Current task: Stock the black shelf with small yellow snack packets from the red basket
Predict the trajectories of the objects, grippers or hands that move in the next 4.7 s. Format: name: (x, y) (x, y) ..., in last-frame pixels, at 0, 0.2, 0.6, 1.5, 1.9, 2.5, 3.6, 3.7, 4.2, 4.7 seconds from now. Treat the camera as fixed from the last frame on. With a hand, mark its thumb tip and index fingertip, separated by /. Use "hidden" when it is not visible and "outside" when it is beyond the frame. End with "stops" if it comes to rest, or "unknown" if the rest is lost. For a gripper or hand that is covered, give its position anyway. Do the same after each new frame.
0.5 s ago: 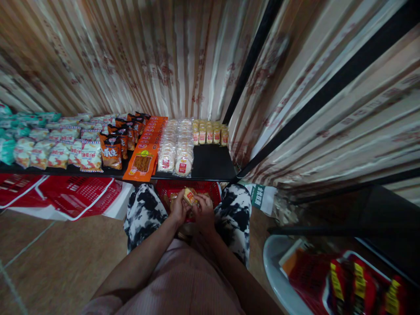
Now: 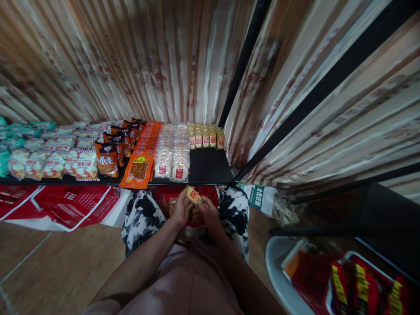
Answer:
small yellow snack packet: (194, 195) (199, 196) (204, 194) (207, 178) (207, 172) (206, 165) (206, 152) (207, 151) (207, 145) (207, 143)
left hand: (186, 189)/(193, 189) (191, 194)/(195, 190) (200, 203)/(202, 193) (210, 189)/(206, 180) (205, 186)/(204, 176) (206, 179)/(205, 168) (204, 158)/(206, 155) (205, 156)/(206, 154) (205, 151)/(207, 150) (206, 148)/(205, 147)
right hand: (198, 201)/(199, 197) (204, 199)/(205, 195) (212, 190)/(214, 184) (211, 182)/(210, 176) (212, 175)/(212, 169) (208, 170)/(208, 163) (208, 159)/(209, 152) (209, 158)/(210, 150) (209, 153)/(211, 145) (207, 152)/(212, 143)

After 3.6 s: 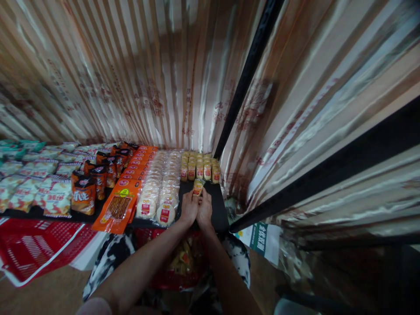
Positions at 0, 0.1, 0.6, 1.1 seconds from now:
small yellow snack packet: (198, 188) (198, 187) (199, 179) (199, 176)
left hand: (194, 196)/(197, 191) (195, 194)/(198, 190) (197, 186)/(199, 184) (197, 183)/(197, 180)
right hand: (199, 198)/(201, 187) (199, 196)/(202, 185) (200, 189)/(204, 179) (199, 187)/(204, 177)

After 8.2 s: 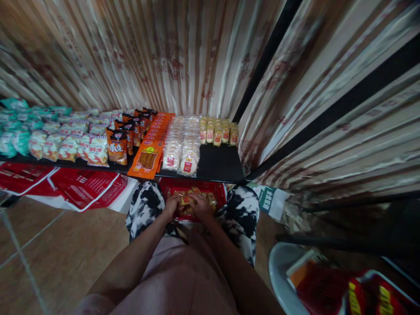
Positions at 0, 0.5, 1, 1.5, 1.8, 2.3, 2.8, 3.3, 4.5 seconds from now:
small yellow snack packet: (186, 199) (189, 200) (196, 199) (207, 189) (211, 183) (218, 176) (222, 168) (225, 161) (228, 146)
left hand: (181, 202)/(182, 198) (181, 197)/(184, 196) (192, 188)/(196, 188) (202, 180)/(208, 180) (205, 177)/(209, 176) (211, 178)/(210, 175) (217, 175)/(214, 172) (219, 168)/(218, 167) (220, 155)/(222, 154)
right hand: (192, 203)/(188, 196) (191, 206)/(191, 196) (196, 205)/(198, 195) (208, 196)/(212, 188) (216, 188)/(220, 181) (224, 177)/(226, 170) (225, 170)/(230, 162) (226, 168)/(225, 161) (228, 156)/(228, 149)

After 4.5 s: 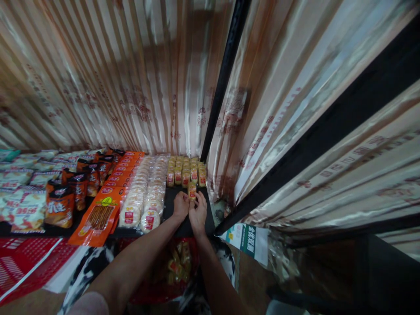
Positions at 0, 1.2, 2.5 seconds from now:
small yellow snack packet: (192, 191) (195, 180) (194, 182)
left hand: (186, 200)/(187, 200) (189, 189)/(193, 188) (189, 196)/(194, 194)

